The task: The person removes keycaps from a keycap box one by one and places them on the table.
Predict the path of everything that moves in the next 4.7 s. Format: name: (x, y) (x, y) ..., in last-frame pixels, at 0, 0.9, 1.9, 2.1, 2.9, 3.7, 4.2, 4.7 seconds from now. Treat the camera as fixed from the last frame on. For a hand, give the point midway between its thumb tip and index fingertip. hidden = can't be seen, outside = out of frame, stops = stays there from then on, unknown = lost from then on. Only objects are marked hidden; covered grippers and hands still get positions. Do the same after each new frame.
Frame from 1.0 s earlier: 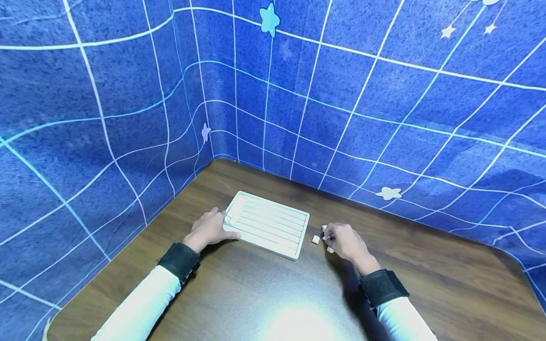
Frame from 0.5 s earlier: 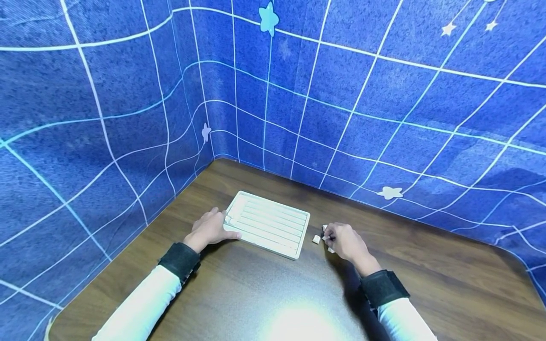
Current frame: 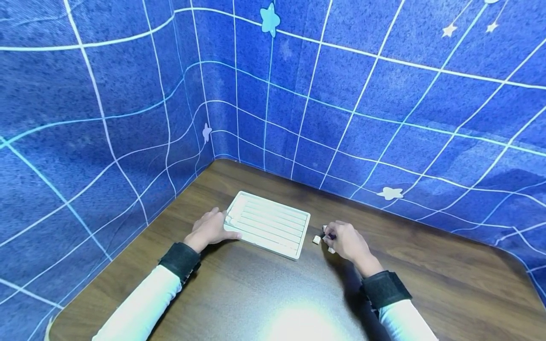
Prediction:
small white keycap: hidden hidden hidden hidden (230, 221) (232, 222) (238, 221) (274, 224)
right hand: (320, 237) (264, 228) (235, 219) (232, 219) (225, 223) (228, 224) (233, 227) (266, 225)

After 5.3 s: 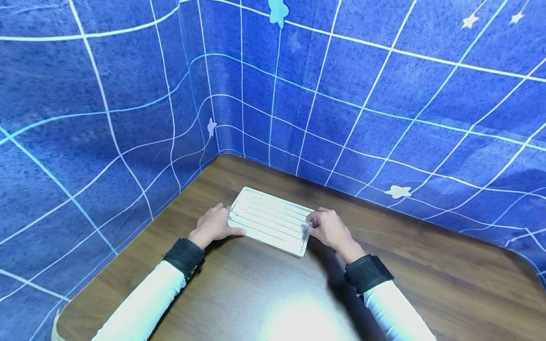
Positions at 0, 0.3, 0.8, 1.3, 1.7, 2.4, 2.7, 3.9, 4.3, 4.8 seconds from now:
small white keycap: (308, 224) (321, 228) stops
small white keycap: hidden hidden hidden hidden hidden hidden hidden (241, 212) (242, 213) (256, 213)
right hand: (303, 225) (315, 227) (316, 227) (316, 226) (302, 221) (255, 213) (242, 213) (236, 215) (237, 215) (246, 212)

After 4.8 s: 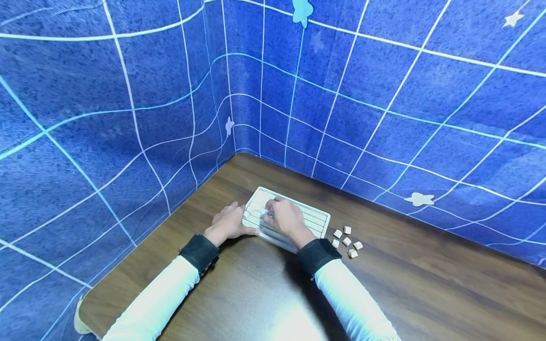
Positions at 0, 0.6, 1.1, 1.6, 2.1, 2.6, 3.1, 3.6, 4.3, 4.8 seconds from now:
small white keycap: (270, 213) (302, 226) (328, 242) (339, 252) (340, 253) (339, 253) hidden hidden (340, 254) (340, 254)
right hand: (260, 212) (292, 226) (323, 246) (335, 254) (337, 256) (334, 252) (317, 241) (281, 219) (254, 208) (252, 209)

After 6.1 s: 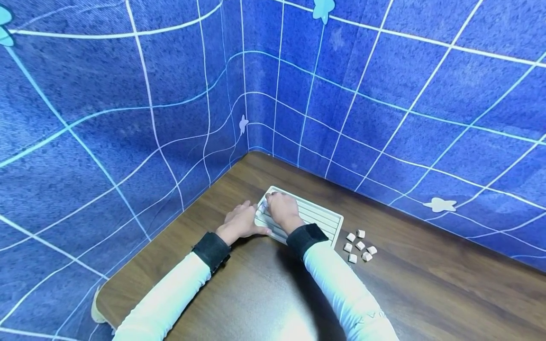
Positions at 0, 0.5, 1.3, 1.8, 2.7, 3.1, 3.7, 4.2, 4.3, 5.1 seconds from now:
small white keycap: (265, 204) (268, 204) (298, 213) (336, 225) (362, 248) (362, 249) (363, 249) hidden hidden hidden
right hand: (264, 204) (265, 206) (292, 216) (327, 228) (356, 249) (356, 252) (356, 250) (336, 230) (328, 225) (282, 205)

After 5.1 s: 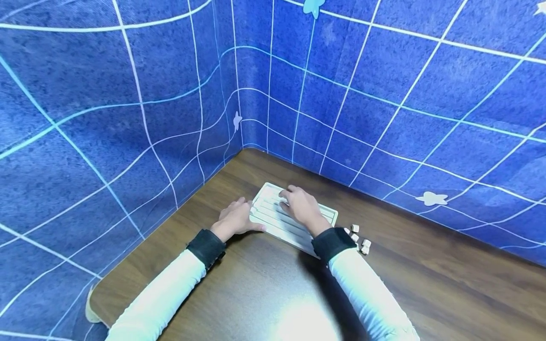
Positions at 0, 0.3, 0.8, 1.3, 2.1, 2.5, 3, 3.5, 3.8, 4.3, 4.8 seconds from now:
small white keycap: hidden hidden (269, 197) (267, 197) (270, 199) (280, 202) (305, 212) (336, 235) (358, 251) (358, 256) (359, 257)
right hand: (275, 201) (267, 200) (262, 198) (262, 198) (265, 200) (275, 203) (296, 210) (329, 234) (352, 252) (353, 259) (353, 260)

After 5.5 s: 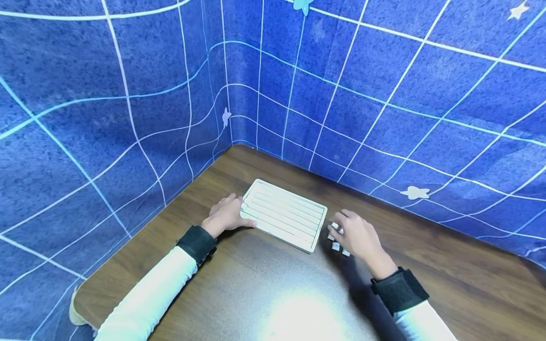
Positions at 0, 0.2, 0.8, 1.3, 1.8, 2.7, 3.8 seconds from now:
small white keycap: hidden hidden hidden hidden (261, 189) (263, 189) (303, 209)
right hand: (326, 225) (311, 215) (273, 194) (257, 187) (254, 191) (257, 192) (292, 210)

